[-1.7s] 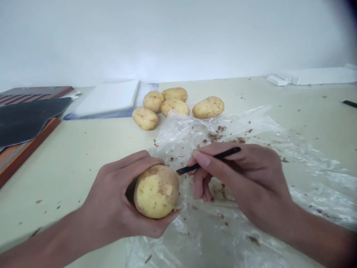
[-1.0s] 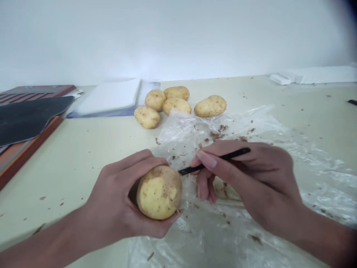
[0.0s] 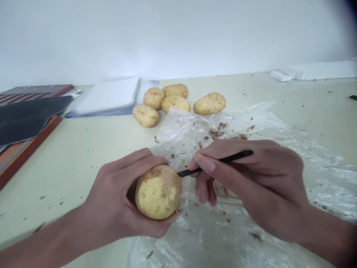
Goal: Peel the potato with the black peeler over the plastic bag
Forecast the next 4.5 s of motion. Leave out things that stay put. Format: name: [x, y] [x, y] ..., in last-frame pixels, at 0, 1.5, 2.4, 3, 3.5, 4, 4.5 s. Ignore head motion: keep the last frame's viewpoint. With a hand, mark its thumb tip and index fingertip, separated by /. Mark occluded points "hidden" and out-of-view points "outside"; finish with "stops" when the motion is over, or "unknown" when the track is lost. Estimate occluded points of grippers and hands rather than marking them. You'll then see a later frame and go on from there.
partly peeled potato: [158, 192] [160, 196] [161, 198] [160, 199] [160, 199] [160, 197] [161, 202]
black peeler: [215, 163] [219, 191] [219, 195] [220, 191] [224, 167] [212, 184] [224, 168]
left hand: [173, 202]/[168, 166] [174, 209]/[168, 169] [174, 206]/[168, 168] [173, 209]/[166, 170] [176, 208]/[169, 168] [175, 204]/[167, 165] [175, 213]/[171, 170]

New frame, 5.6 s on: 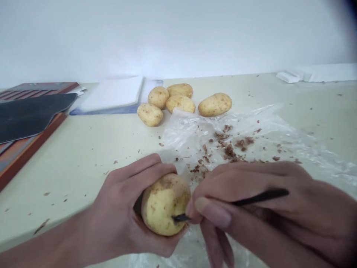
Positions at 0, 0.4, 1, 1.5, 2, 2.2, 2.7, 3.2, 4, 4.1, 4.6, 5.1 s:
black peeler: [231, 205] [226, 180] [223, 188] [232, 160] [225, 187] [236, 167] [224, 177] [238, 167] [219, 172] [228, 156] [230, 170] [228, 162]

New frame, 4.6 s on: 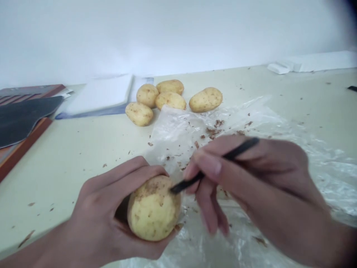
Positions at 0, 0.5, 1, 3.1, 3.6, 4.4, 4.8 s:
black peeler: [214, 165] [211, 157] [210, 183] hidden [220, 161] [217, 160] [207, 166]
right hand: [192, 161]/[188, 186] [197, 177]/[188, 196] [199, 174]/[191, 202] unknown

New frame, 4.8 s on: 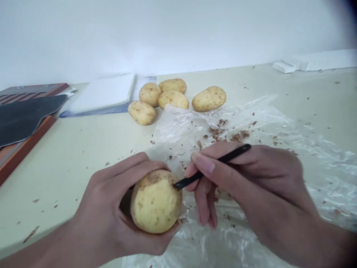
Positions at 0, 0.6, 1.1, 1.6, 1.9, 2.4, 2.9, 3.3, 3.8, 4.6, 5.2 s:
partly peeled potato: [156, 201] [156, 197] [155, 196] [155, 195] [156, 195] [153, 190] [152, 186] [154, 187] [154, 190] [153, 187] [153, 187]
black peeler: [212, 167] [208, 169] [219, 147] [204, 191] [211, 191] [224, 153] [210, 183] [214, 156] [218, 178] [206, 169] [209, 172]
left hand: [175, 211]/[168, 172] [174, 213]/[173, 171] [173, 213]/[169, 170] [172, 211]/[170, 171] [171, 211]/[169, 170] [171, 205]/[165, 173] [167, 199]/[164, 171] [170, 201]/[165, 171] [169, 205]/[167, 175] [169, 203]/[168, 174] [171, 202]/[166, 173]

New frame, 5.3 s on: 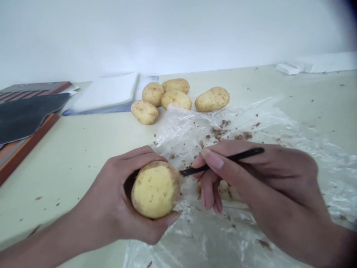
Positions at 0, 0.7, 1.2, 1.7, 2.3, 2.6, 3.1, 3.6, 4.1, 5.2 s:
partly peeled potato: [156, 189] [152, 182] [151, 179] [152, 182] [152, 187] [152, 187] [151, 188] [152, 193] [152, 201] [160, 190]
black peeler: [222, 162] [229, 161] [214, 176] [224, 180] [229, 163] [234, 152] [215, 159] [224, 166] [218, 160] [212, 149]
left hand: [173, 201]/[167, 172] [166, 198]/[170, 160] [165, 197]/[165, 161] [164, 199]/[165, 162] [166, 207]/[173, 162] [165, 208]/[174, 162] [167, 213]/[176, 165] [169, 212]/[172, 168] [173, 215]/[173, 166] [175, 225]/[162, 161]

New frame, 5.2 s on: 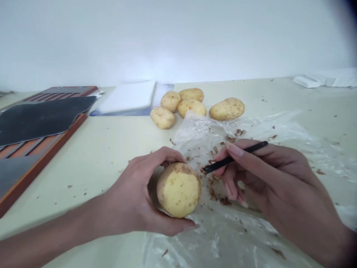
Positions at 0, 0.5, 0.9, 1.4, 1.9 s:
partly peeled potato: [179, 190] [180, 188] [167, 186] [172, 196] [170, 201]
black peeler: [235, 156] [244, 149] [248, 155] [247, 171] [238, 175]
left hand: [193, 224]/[179, 164] [175, 232]/[197, 161] [172, 232]/[179, 163] [199, 239]/[182, 173] [189, 221]/[180, 172]
right hand: [230, 147]/[209, 167] [235, 144]/[219, 158] [245, 149]/[219, 164] [234, 173]/[215, 174] [225, 174]/[206, 176]

